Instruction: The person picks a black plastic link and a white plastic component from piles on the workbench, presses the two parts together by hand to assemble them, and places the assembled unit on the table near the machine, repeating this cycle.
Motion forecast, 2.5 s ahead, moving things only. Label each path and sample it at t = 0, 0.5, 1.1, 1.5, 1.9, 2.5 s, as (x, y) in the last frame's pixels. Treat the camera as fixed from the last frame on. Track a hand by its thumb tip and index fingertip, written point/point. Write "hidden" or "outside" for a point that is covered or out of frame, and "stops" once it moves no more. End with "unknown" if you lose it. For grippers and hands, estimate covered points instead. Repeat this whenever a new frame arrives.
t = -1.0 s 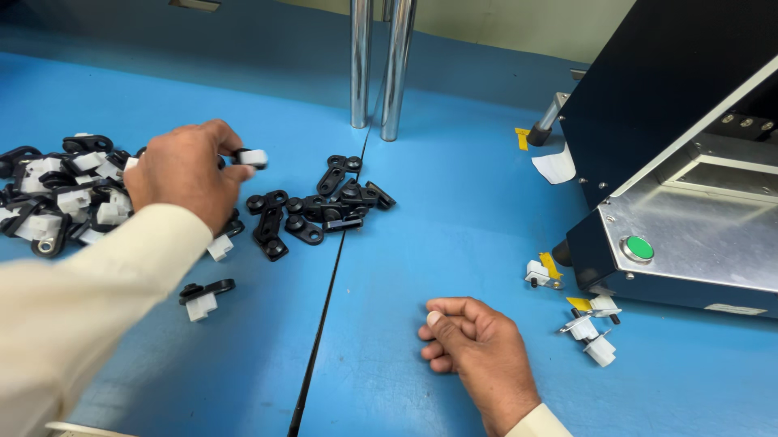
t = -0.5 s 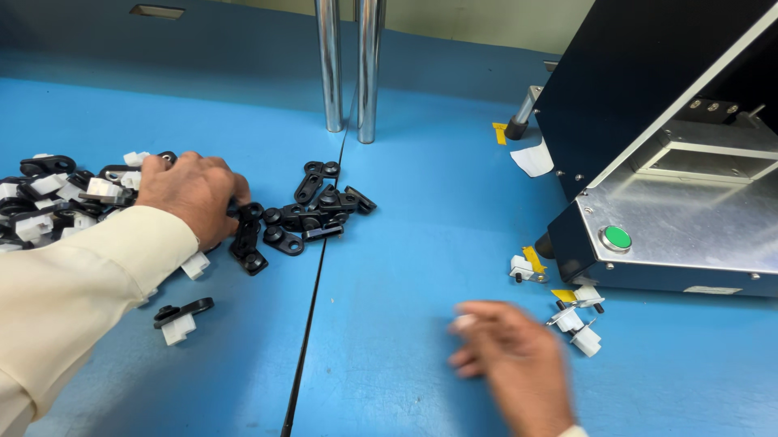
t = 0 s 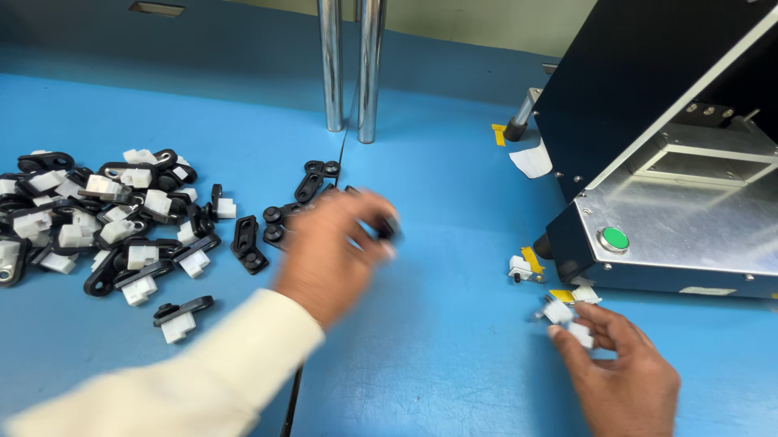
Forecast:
black plastic link: (383, 226) (415, 305) (413, 314) (434, 327) (438, 329) (436, 335)
white plastic component with metal plate: (580, 335) (490, 318) (473, 312) (461, 314) (453, 315) (441, 318)
white plastic component with metal plate: (557, 312) (525, 283) stops
left hand: (383, 251)/(388, 215) (424, 315)/(420, 307) (407, 303)/(409, 288) (421, 312)/(419, 297) (424, 312)/(422, 321) (422, 310)/(421, 316)
right hand: (550, 332)/(572, 310) (485, 331)/(485, 307) (464, 320)/(470, 288) (456, 319)/(468, 303) (447, 320)/(462, 305) (434, 327)/(437, 307)

